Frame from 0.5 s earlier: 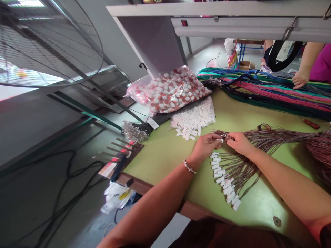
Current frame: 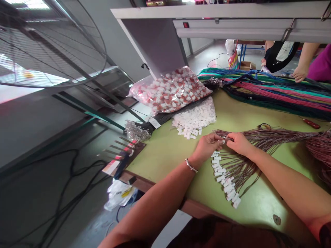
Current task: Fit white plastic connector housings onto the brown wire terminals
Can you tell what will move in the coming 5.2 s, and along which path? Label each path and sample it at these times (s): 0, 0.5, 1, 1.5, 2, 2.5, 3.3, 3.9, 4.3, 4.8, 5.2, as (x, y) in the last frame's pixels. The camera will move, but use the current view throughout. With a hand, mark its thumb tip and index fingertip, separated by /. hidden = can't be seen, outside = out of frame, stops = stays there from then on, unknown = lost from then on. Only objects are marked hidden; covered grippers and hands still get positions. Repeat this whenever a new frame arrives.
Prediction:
white plastic connector housing: (223, 142) (224, 143) (218, 159) (218, 159) (218, 159) (218, 159) hidden hidden hidden hidden hidden
white plastic connector housing: hidden hidden hidden (202, 136) (218, 138) (219, 141) (222, 143) (220, 151) stops
white plastic connector housing: hidden hidden hidden hidden hidden hidden hidden hidden (201, 133) (216, 139) (219, 140)
left hand: (225, 142)/(223, 142) (224, 142)/(223, 142) (206, 147)/(208, 146) (200, 138)/(204, 137) (218, 139)/(218, 135) (223, 143)/(221, 140) (225, 145)/(224, 143) (201, 133)/(203, 135) (203, 134)/(203, 132) (218, 139)/(216, 138) (218, 141)/(217, 138)
right hand: (227, 142)/(228, 145) (227, 142)/(228, 145) (223, 143)/(222, 139) (224, 141)/(225, 143) (226, 140)/(228, 143) (227, 142)/(227, 144) (227, 145)/(226, 147) (224, 143)/(223, 141) (227, 145)/(224, 143) (228, 143)/(229, 145) (226, 142)/(227, 147)

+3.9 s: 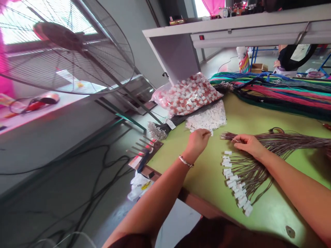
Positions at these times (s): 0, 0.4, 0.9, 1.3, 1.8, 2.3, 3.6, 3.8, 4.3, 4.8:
white plastic connector housing: hidden (212, 135) (227, 141) (229, 143) (228, 142) (228, 145) (231, 148) (231, 148) (227, 158) (227, 158)
white plastic connector housing: hidden hidden hidden hidden hidden hidden hidden hidden (207, 134) (223, 140)
left hand: (212, 136)/(213, 138) (213, 136)/(214, 135) (228, 141)/(226, 140) (228, 144)/(227, 141) (228, 144)/(228, 141) (228, 142)/(226, 149) (231, 144)/(228, 154) (230, 145)/(229, 154) (207, 136)/(210, 136) (224, 139)/(226, 140)
right hand: (234, 146)/(233, 144) (236, 148)/(234, 146) (238, 146)/(238, 148) (236, 145)/(236, 150) (237, 145)/(238, 150) (237, 146)/(238, 150) (234, 149)/(235, 153) (235, 149)/(235, 152) (234, 145)/(233, 143) (235, 142)/(237, 146)

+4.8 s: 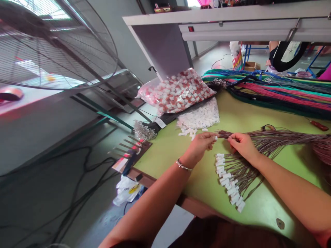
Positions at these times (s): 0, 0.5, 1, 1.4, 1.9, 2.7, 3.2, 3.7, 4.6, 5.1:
white plastic connector housing: (215, 138) (221, 141) (222, 144) (222, 144) (222, 143) (225, 144) (222, 143) (224, 143) (222, 146) (218, 153)
left hand: (217, 137)/(218, 137) (222, 141)/(220, 141) (222, 144)/(222, 144) (222, 143)/(222, 143) (224, 142)/(222, 142) (225, 144)/(225, 144) (225, 141)/(222, 143) (225, 142)/(222, 142) (221, 146)/(221, 147) (206, 132)/(208, 131)

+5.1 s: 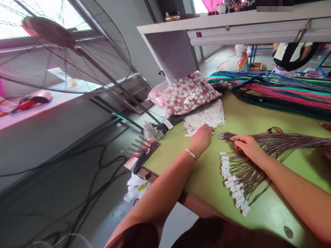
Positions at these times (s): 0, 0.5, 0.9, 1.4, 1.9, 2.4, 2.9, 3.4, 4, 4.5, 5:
white plastic connector housing: (213, 132) (223, 142) (225, 144) (226, 146) (227, 145) (228, 149) (224, 160) stops
white plastic connector housing: hidden hidden hidden hidden hidden hidden hidden hidden (190, 132) (202, 136) (221, 139)
left hand: (212, 133)/(214, 133) (224, 139)/(223, 140) (226, 141)/(224, 142) (231, 148)/(228, 145) (231, 147)/(228, 145) (231, 152)/(229, 150) (220, 139)/(222, 138) (223, 142)/(223, 143) (192, 133)/(193, 136) (204, 139)/(204, 138) (222, 139)/(222, 137)
right hand: (234, 143)/(230, 141) (234, 146)/(233, 148) (234, 147)/(232, 149) (233, 148)/(232, 150) (234, 147)/(233, 149) (234, 149)/(233, 150) (230, 144)/(231, 141) (228, 141)/(229, 143) (228, 143)/(227, 143) (229, 142)/(229, 139) (231, 137)/(232, 137)

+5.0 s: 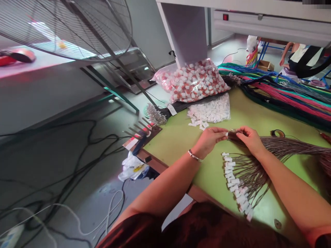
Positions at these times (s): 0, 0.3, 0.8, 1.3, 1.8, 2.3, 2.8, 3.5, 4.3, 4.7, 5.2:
white plastic connector housing: (227, 134) (227, 138) (228, 139) (227, 135) (229, 137) (230, 137) (232, 141) (232, 141) (228, 139) (230, 138) (232, 139)
left hand: (228, 134)/(228, 133) (230, 138)/(230, 136) (231, 138)/(230, 138) (229, 137)/(231, 135) (230, 134)/(229, 138) (232, 135)/(230, 140) (233, 139)/(232, 143) (233, 140)/(232, 144) (231, 137)/(228, 140) (232, 136)/(230, 139) (233, 139)/(233, 138)
right hand: (237, 134)/(237, 134) (236, 138)/(236, 138) (234, 141)/(233, 139) (238, 136)/(237, 139) (239, 139)/(237, 140) (239, 140)/(238, 141) (237, 143)/(237, 144) (237, 145)/(237, 145) (239, 140)/(242, 143) stops

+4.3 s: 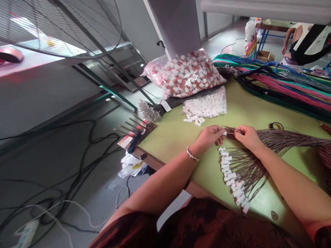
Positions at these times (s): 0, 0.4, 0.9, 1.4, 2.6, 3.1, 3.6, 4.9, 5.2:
white plastic connector housing: (224, 134) (225, 133) (228, 133) (229, 135) (229, 135) (227, 133) (232, 135) stops
left hand: (226, 131)/(224, 134) (228, 130)/(226, 134) (229, 133)/(229, 133) (230, 136)/(229, 135) (233, 136)/(233, 131) (231, 135)/(229, 133) (234, 136)/(233, 135) (232, 136)/(230, 135) (234, 136)/(232, 138)

